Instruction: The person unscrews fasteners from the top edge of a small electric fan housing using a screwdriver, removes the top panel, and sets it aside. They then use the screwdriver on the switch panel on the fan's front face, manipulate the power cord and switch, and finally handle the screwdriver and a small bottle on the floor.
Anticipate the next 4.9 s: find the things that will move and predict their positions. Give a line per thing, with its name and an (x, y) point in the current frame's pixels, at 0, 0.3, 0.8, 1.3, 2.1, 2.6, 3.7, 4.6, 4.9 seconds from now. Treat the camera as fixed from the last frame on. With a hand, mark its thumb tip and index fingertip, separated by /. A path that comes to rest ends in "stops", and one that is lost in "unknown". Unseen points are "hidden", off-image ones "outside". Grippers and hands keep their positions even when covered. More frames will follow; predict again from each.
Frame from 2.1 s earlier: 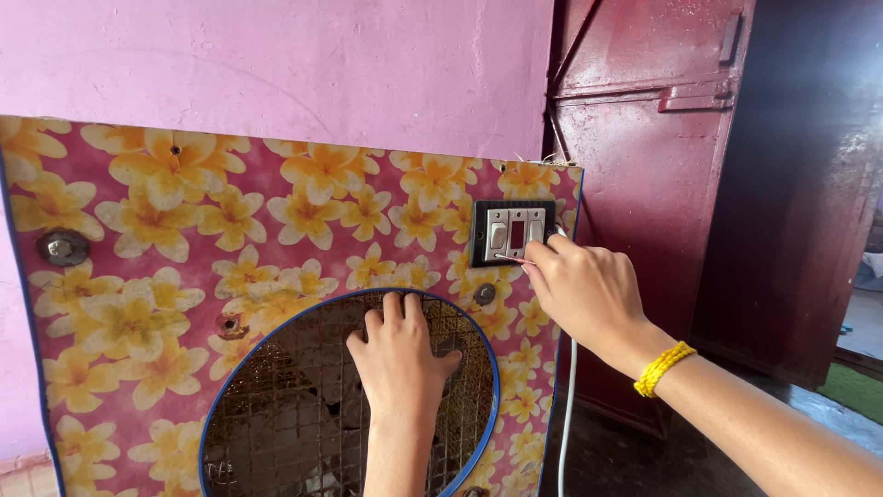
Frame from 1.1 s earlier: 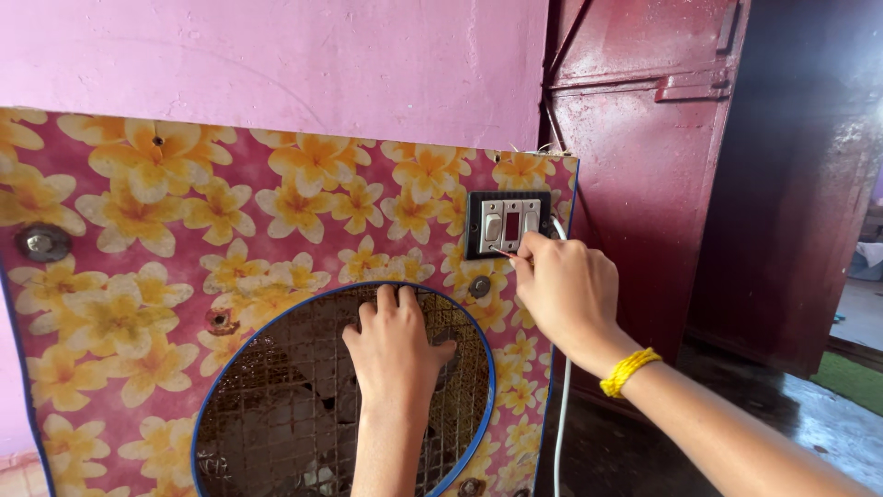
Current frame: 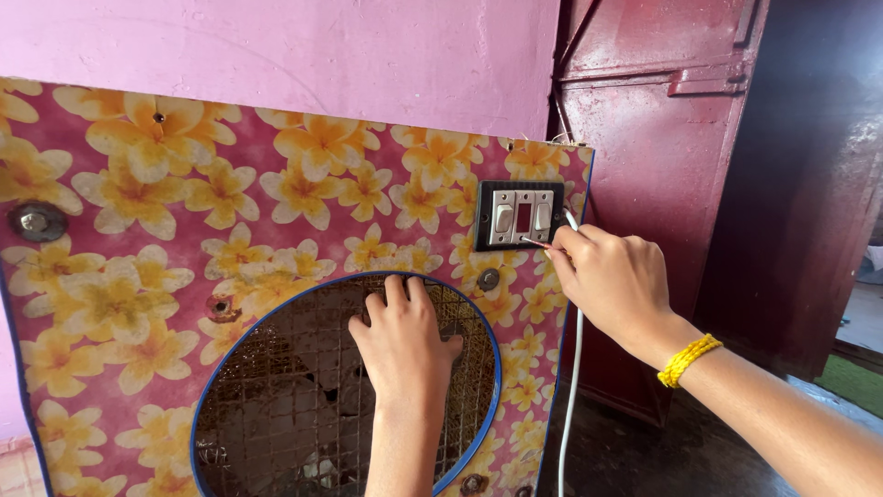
small red tester screwdriver: (548, 246) (539, 246) (542, 247) (578, 251) (553, 246) (567, 249) (553, 202) (540, 296) (534, 287)
left hand: (456, 351)/(406, 288) (456, 350)/(407, 290) (456, 350)/(409, 295) (453, 353)/(408, 285) (457, 346)/(403, 293) (451, 350)/(402, 296) (455, 349)/(403, 296) (491, 304)/(471, 319) (482, 293)/(477, 246)
right hand: (553, 250)/(565, 252) (565, 255)/(564, 252) (543, 250)/(558, 258) (575, 252)/(592, 256) (572, 250)/(581, 259) (564, 244)/(576, 250) (572, 215)/(576, 210) (543, 305)/(541, 232) (543, 297)/(543, 204)

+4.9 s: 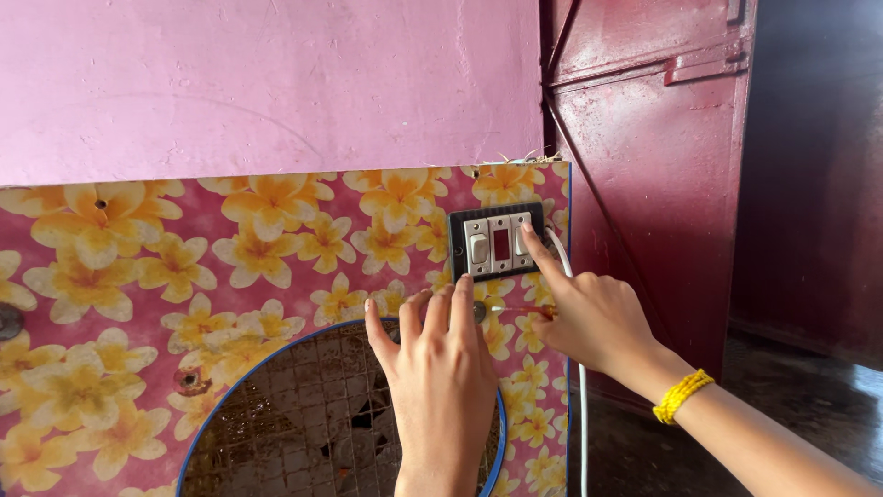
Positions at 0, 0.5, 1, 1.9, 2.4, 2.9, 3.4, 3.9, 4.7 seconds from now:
small red tester screwdriver: (533, 311) (548, 323) (539, 323) (551, 316) (517, 253) (491, 251) (476, 252) (483, 251) (570, 244)
left hand: (469, 328)/(458, 280) (471, 327)/(470, 230) (475, 340)/(471, 259) (498, 326)/(472, 242) (421, 300)/(401, 257) (417, 356)/(373, 329) (426, 350)/(372, 337) (419, 348)/(385, 353) (425, 362)/(367, 329)
right hand: (544, 321)/(531, 223) (553, 335)/(543, 242) (545, 336)/(522, 256) (552, 327)/(532, 233) (523, 266)/(526, 255) (506, 260)/(504, 252) (504, 258)/(512, 259) (498, 254)/(499, 250) (575, 248)/(582, 245)

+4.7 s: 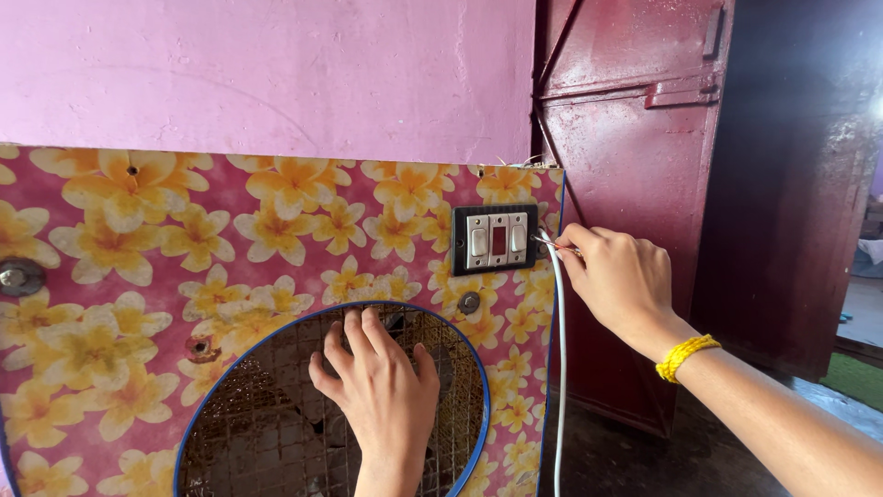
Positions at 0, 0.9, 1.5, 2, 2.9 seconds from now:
small red tester screwdriver: (557, 246) (544, 238) (566, 259) (374, 478) outside
left hand: (416, 349)/(362, 314) (418, 317)/(375, 325) (416, 325)/(372, 319) (373, 443)/(416, 448) outside
right hand: (562, 249)/(568, 248) (570, 248)/(565, 240) (562, 269)/(561, 269) (374, 478)/(359, 443) outside

